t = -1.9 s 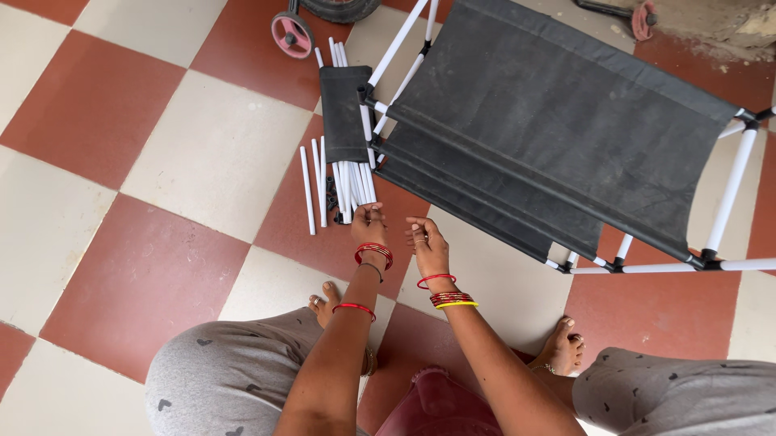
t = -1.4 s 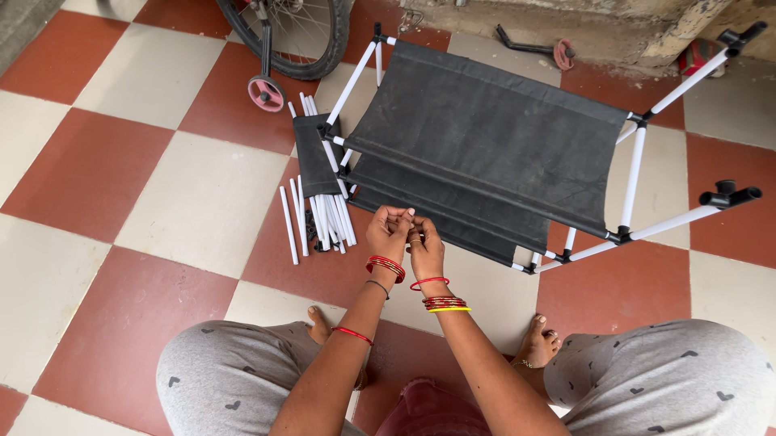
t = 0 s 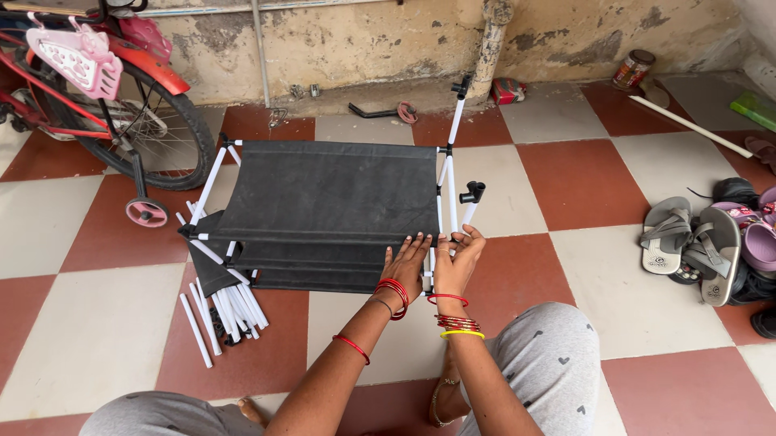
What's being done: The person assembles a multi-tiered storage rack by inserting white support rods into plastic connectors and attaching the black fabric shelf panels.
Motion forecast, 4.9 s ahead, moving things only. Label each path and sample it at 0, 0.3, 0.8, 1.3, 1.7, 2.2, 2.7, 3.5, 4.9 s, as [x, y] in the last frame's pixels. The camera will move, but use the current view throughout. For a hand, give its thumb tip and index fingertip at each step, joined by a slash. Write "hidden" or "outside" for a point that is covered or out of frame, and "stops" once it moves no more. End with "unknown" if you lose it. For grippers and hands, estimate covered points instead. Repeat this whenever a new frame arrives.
black plastic connector: [473, 191] [473, 191] [477, 190] [486, 191] [476, 197] [476, 197] [476, 191] [481, 192] [461, 178]
left hand: [413, 275]/[428, 237] [419, 284]/[437, 239] [435, 279]/[436, 234] [429, 274]/[441, 230] [428, 290]/[440, 233] [418, 240]/[427, 226] [497, 195]/[473, 186] [492, 194]/[471, 182] [456, 175]/[466, 161]
right hand: [442, 237]/[464, 227] [471, 200]/[491, 186] [472, 190]/[477, 179] [482, 195]/[489, 187] [497, 210]/[488, 216] [462, 214]/[472, 212] [464, 221]/[474, 213] [460, 218]/[470, 211] [460, 215]/[486, 204]

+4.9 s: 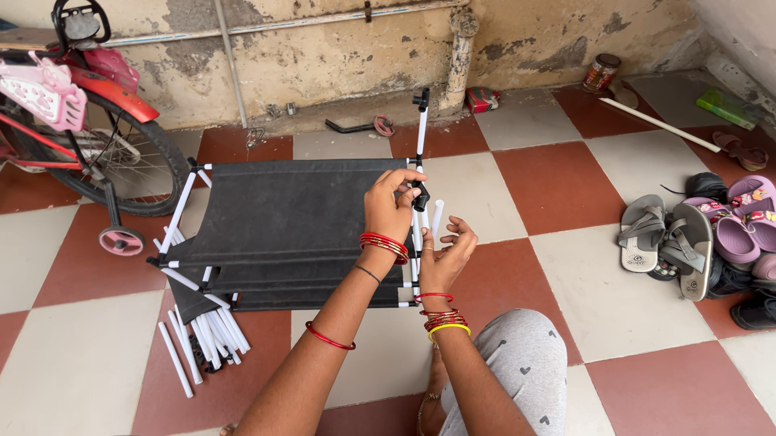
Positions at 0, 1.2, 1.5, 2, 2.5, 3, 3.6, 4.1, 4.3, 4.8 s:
black plastic connector: [420, 195] [270, 272] [254, 285] [227, 312] [209, 344] [205, 332] [191, 340] stops
left hand: [415, 192]/[423, 178] [246, 271]/[256, 262] [240, 280]/[257, 277] [212, 309]/[224, 303] [193, 351]/[205, 341] [192, 346]/[204, 344] [204, 321]/[211, 317] [236, 295]/[240, 291] [260, 276]/[264, 274] [305, 263]/[311, 258]
right hand: [424, 230]/[449, 219] [279, 274]/[276, 270] [262, 286]/[263, 283] [249, 315]/[247, 309] [260, 323]/[255, 322] [268, 326]/[265, 326] [258, 316]/[255, 315] [278, 297]/[274, 294] [290, 290]/[286, 285] [320, 273]/[319, 267]

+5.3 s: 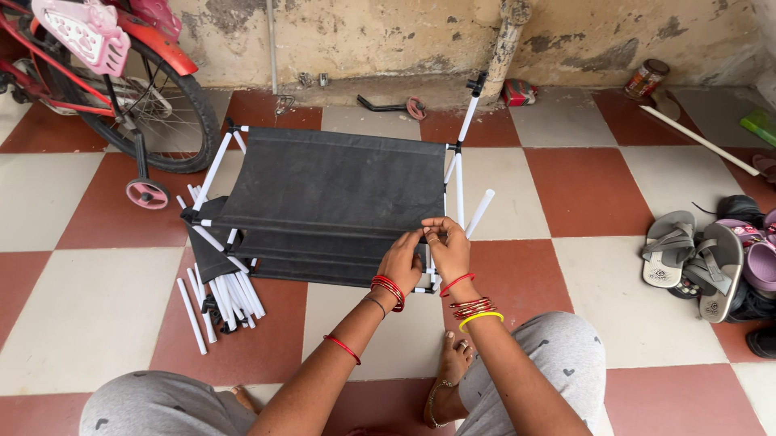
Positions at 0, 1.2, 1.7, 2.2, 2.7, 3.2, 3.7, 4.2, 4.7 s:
left hand: [414, 258]/[422, 231] [441, 292]/[461, 233] [442, 292]/[455, 240] [440, 292]/[457, 237] [440, 292]/[451, 240] [440, 292]/[461, 236] stops
right hand: [430, 230]/[426, 222] [472, 215]/[482, 217] [452, 223]/[478, 208] [457, 192]/[471, 218] [452, 204]/[471, 210] [466, 195]/[460, 205] [462, 216]/[481, 219] [473, 222]/[463, 199] [464, 218]/[482, 216]

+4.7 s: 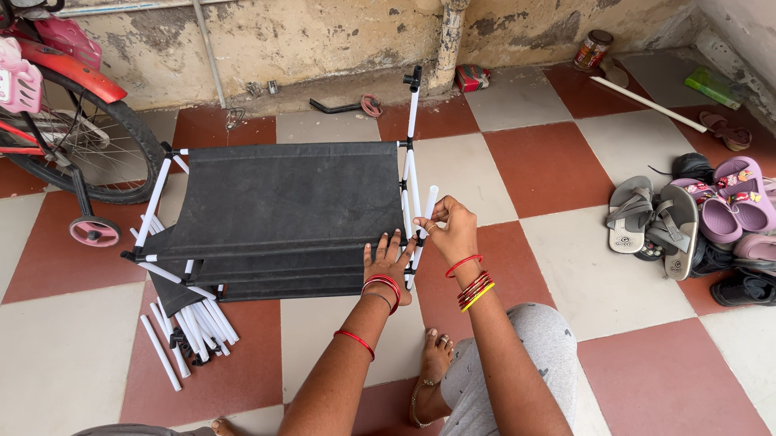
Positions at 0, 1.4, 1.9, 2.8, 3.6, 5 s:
short white rod: [427, 212] [355, 229] [274, 254] [198, 307] [208, 323] hidden
left hand: [401, 297]/[414, 237] [353, 268]/[350, 260] [290, 287]/[287, 278] [224, 338]/[219, 333] [226, 345]/[221, 346] [211, 307]/[228, 311]
right hand: [416, 220]/[433, 217] [345, 246]/[337, 228] [296, 284]/[273, 254] [238, 363]/[215, 332] [237, 365]/[236, 348] [239, 319]/[236, 305]

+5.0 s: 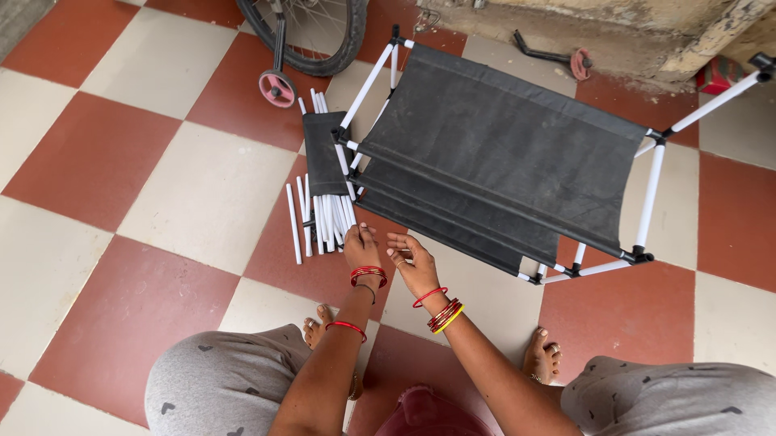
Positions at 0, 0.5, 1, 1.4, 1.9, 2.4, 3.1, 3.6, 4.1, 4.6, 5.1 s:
black plastic connector: [763, 65] [763, 65] [763, 65] [763, 65] [763, 65] outside [768, 69] [765, 75] outside stops
left hand: [362, 224]/[373, 234] [430, 223]/[437, 216] [485, 219]/[504, 201] [529, 223]/[553, 212] [560, 224]/[578, 216] [567, 225]/[566, 209] [560, 223]/[563, 213] stops
right hand: [390, 250]/[389, 235] [443, 252]/[440, 225] [503, 223]/[504, 202] [574, 185]/[577, 171] [627, 148]/[634, 140] [726, 93]/[738, 113] [733, 70]/[742, 81] [731, 83]/[741, 76] [734, 62]/[754, 73] [740, 70]/[744, 62] [730, 73]/[751, 74]

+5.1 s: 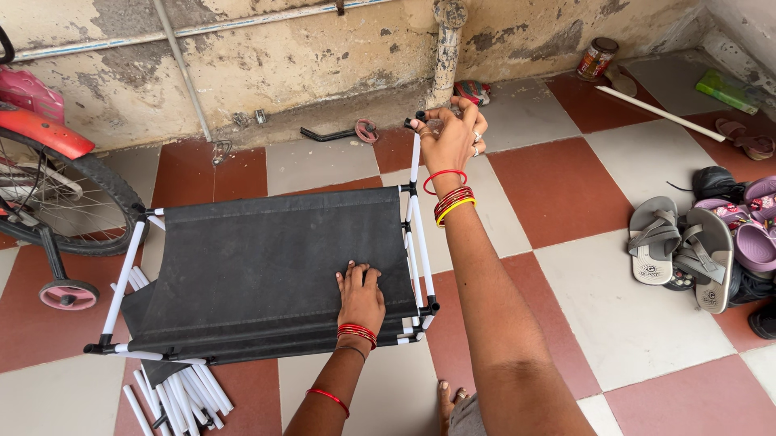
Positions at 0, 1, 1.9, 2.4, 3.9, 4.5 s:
black plastic connector: [417, 121] [421, 121] [418, 118] [404, 117] [201, 353] [206, 364]
left hand: [374, 288]/[377, 273] [375, 288]/[376, 272] [374, 289]/[376, 273] [375, 289]/[376, 272] [177, 355]/[203, 337] [188, 374]/[198, 356]
right hand: [412, 124]/[426, 119] [419, 121]/[424, 117] [417, 116]/[417, 108] [410, 106]/[407, 103] [209, 356]/[187, 346] [241, 349]/[203, 305]

